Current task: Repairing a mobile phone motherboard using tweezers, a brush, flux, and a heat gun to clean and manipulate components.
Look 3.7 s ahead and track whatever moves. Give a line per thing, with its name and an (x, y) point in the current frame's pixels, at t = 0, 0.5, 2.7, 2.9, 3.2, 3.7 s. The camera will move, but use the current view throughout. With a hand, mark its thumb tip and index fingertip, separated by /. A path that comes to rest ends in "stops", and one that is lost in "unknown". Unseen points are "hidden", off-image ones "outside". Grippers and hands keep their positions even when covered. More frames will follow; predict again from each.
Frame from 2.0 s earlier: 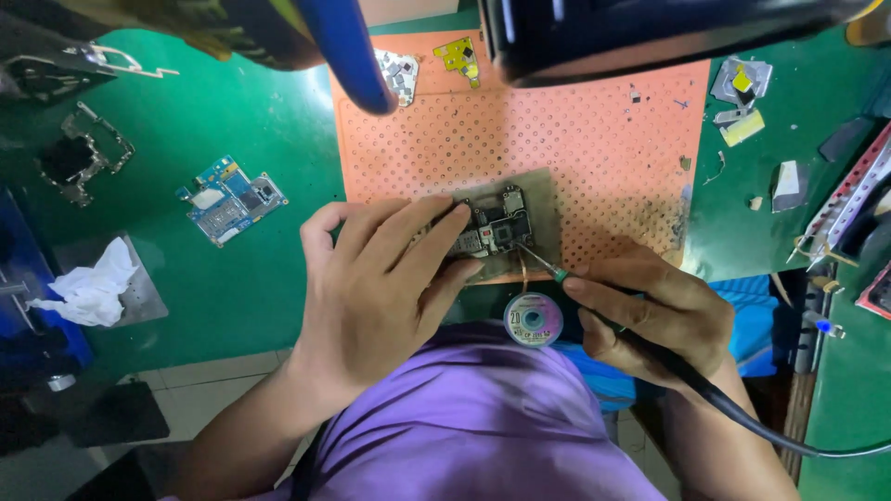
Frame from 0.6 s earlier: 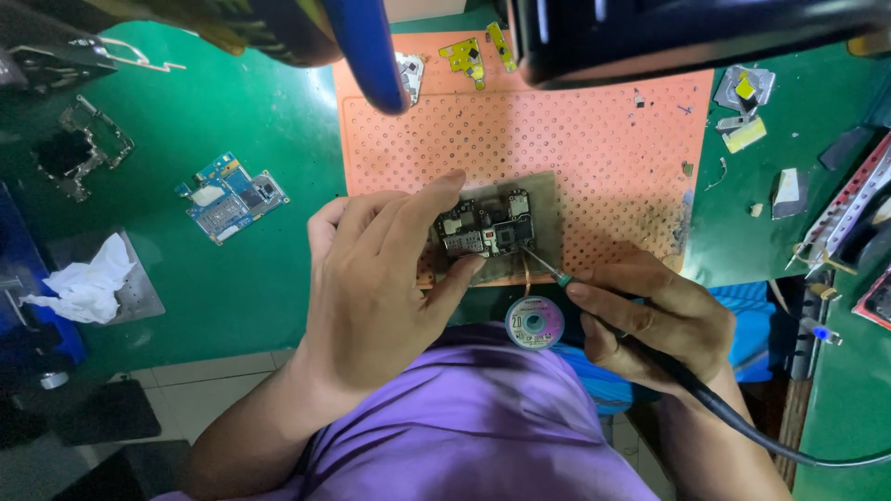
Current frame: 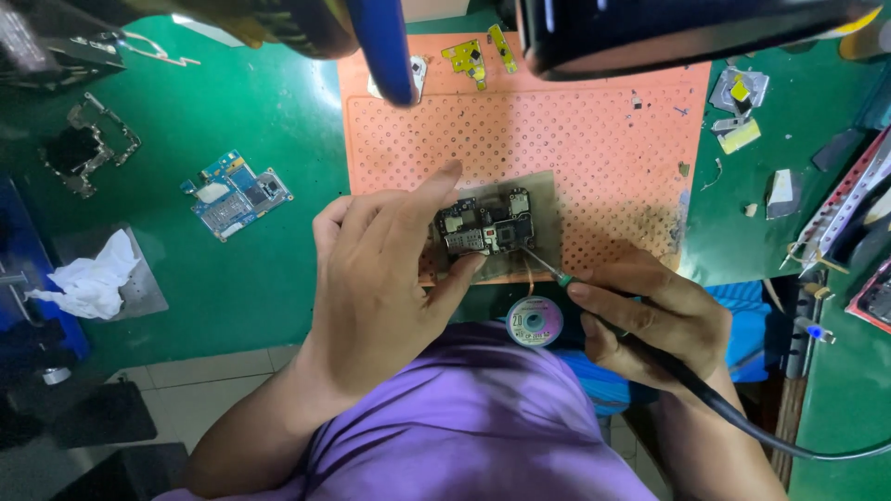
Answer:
soldering iron: (613, 323) (675, 301) hidden hidden hidden hidden
blue desoldering wick spool: (535, 321) hidden hidden hidden hidden (561, 323)
left hand: (477, 249)/(460, 185) (474, 259)/(437, 183) (470, 237)/(446, 155) (474, 242)/(449, 163) (472, 246)/(448, 178) (474, 252)/(452, 177)
right hand: (588, 315)/(579, 294) (650, 317)/(665, 273) unknown

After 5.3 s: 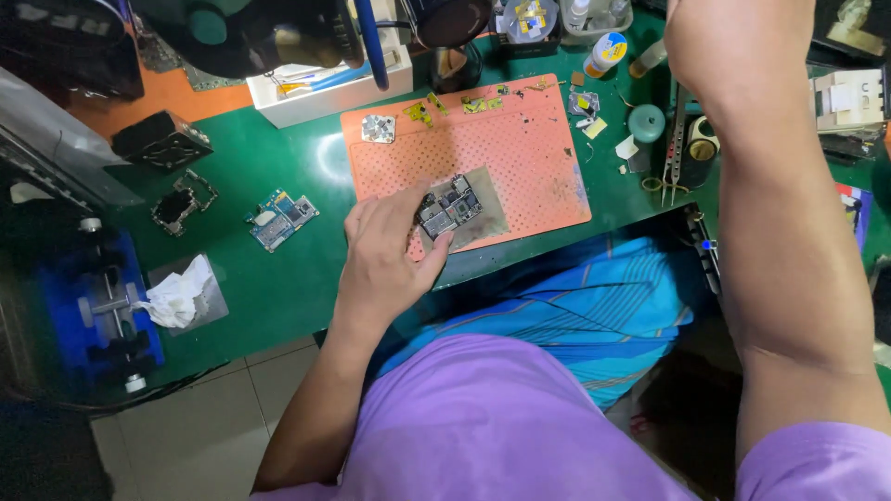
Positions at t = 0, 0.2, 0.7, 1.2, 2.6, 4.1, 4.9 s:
purple and white toothbrush: hidden hidden (511, 238) (509, 235) (521, 237) (526, 241) (533, 238)
left hand: (449, 235)/(429, 191) (452, 246)/(438, 209) (450, 254)/(432, 225) (450, 253)/(433, 223) (454, 253)/(432, 224) (451, 249)/(435, 220) (443, 245)/(432, 212)
right hand: (728, 15)/(707, 33) (688, 11)/(690, 31) (548, 281)/(522, 248) (553, 279)/(520, 246) (562, 279)/(533, 239) (557, 273)/(531, 238) (560, 274)/(543, 241)

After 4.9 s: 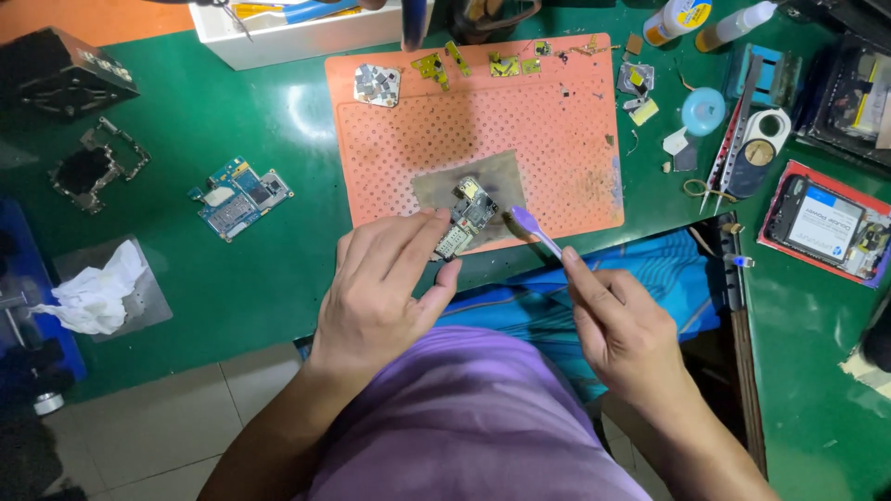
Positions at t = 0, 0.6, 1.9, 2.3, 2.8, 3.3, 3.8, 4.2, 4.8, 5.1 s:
black phone motherboard: (466, 218) (458, 221) (469, 217) (469, 217) (481, 221) (598, 188) (545, 161) (550, 169) (520, 169) (542, 185)
purple and white toothbrush: (548, 242) (509, 244) (742, 133) (768, 95) stops
crumpled white tissue: (96, 292) (96, 292) (128, 283) (523, 298) (661, 195) (684, 212) (739, 127) (628, 165) (672, 160) (612, 184)
left hand: (452, 257)/(446, 221) (459, 261)/(432, 208) (111, 318)/(98, 293) (495, 324)/(496, 323) (482, 243)/(458, 219) (591, 205)/(557, 191) (531, 182)/(490, 167) (543, 193)/(506, 178) (509, 189)/(479, 173) (534, 209)/(506, 195)
right hand: (580, 293)/(570, 259) (555, 309)/(534, 260) (750, 114)/(759, 70) (568, 344)/(568, 274) (684, 219)/(699, 189) (694, 217)/(700, 193) (731, 115)/(763, 93) (656, 192)/(661, 148) (716, 163)/(709, 124) (636, 185)/(641, 146)

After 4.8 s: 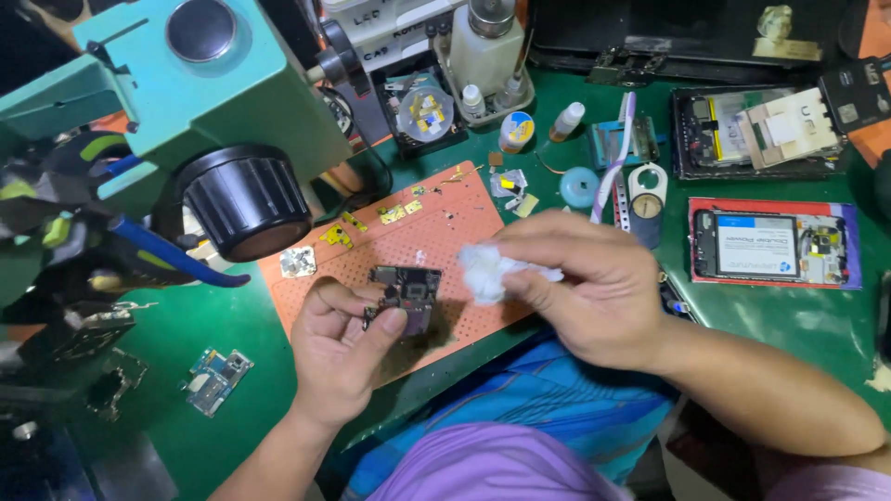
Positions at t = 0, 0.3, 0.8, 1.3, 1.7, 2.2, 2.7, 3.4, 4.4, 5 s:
black phone motherboard: (404, 298) (423, 307) (399, 281) (402, 278) (389, 261) (398, 261) (408, 266) (410, 260) (409, 258) (414, 282)
crumpled white tissue: (494, 271) (468, 296) (577, 190) (580, 210) stops
folding magnifier loupe: (646, 205) (646, 205) (643, 202) (641, 200) (641, 204) (609, 179) (512, 255) (473, 306) (466, 303) (519, 267)
left hand: (394, 319)/(364, 315) (420, 330)/(385, 329) (386, 305)/(363, 300) (386, 296)/(363, 288) (390, 298)/(361, 264) (385, 294)/(369, 251) (388, 296)/(378, 255) (394, 290)/(398, 256) (388, 289)/(396, 254) (394, 299)/(395, 254)
right hand: (502, 278)/(491, 248) (467, 301)/(456, 273) (583, 192)/(580, 175) (640, 199)/(665, 181) (646, 196)/(665, 177) (640, 169)/(645, 96) (510, 275)/(511, 207) (479, 321)/(477, 265) (474, 314)/(473, 260) (528, 276)/(523, 226)

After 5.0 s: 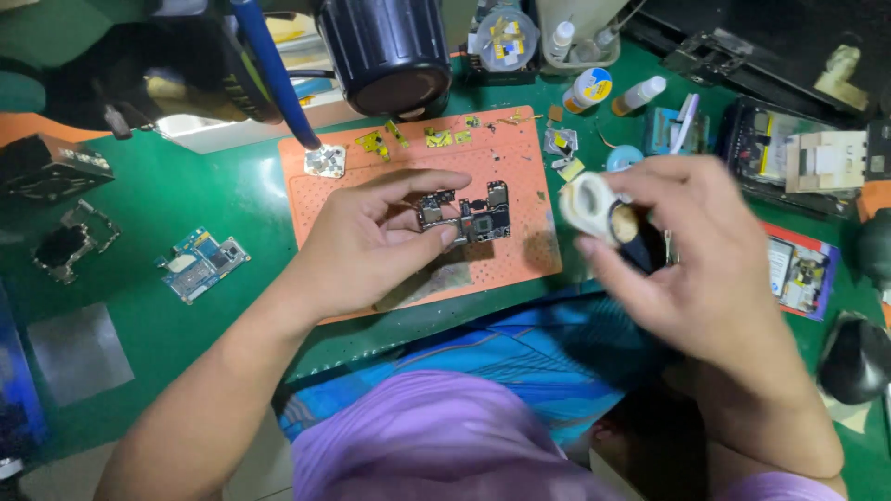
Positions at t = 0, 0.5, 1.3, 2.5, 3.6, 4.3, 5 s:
black phone motherboard: (466, 216) (399, 241) (399, 241) (392, 241) (332, 198) (380, 256) (420, 252)
crumpled white tissue: (621, 190) (621, 190) (417, 272) (475, 281) hidden hidden (689, 193)
folding magnifier loupe: (613, 220) (689, 213) (691, 235) stops
left hand: (446, 227)/(458, 180) (391, 247)/(393, 228) (382, 250)/(373, 233) (379, 248)/(371, 229) (324, 199)/(323, 176) (377, 272)/(380, 237) (368, 232)/(389, 228)
right hand: (595, 236)/(607, 183) (681, 219)/(718, 225) (420, 296)/(412, 293) (486, 284)/(475, 287) (473, 262)/(447, 243) (450, 233)/(455, 216) (697, 209)/(699, 201)

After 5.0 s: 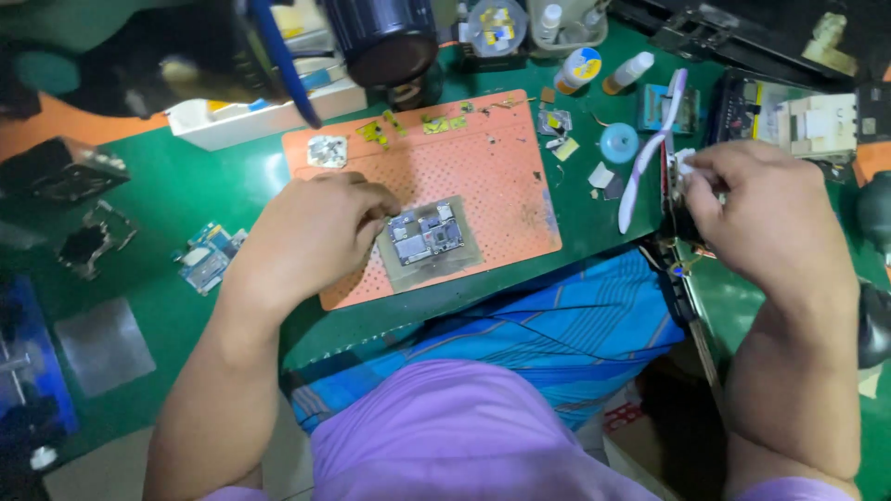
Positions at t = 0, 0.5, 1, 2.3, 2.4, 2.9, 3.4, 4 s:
crumpled white tissue: (684, 164) (642, 204) (642, 204) hidden hidden hidden hidden hidden
metal tweezers: (667, 181) (667, 181) (689, 142) (757, 122) (809, 117) (804, 136) (632, 203) (588, 174)
left hand: (374, 215)/(394, 212) (376, 208)/(381, 193) (421, 210)/(422, 201) (574, 288)/(559, 243) (563, 298)/(548, 255) (454, 326)/(438, 319) (412, 272)/(418, 211) (402, 268)/(414, 218)
right hand: (691, 176)/(693, 169) (689, 156)/(689, 164) (693, 152)/(699, 162) (762, 153)/(778, 147) (774, 153)/(798, 142) (809, 135)/(803, 118) (602, 200)/(615, 185) (563, 175)/(575, 159)

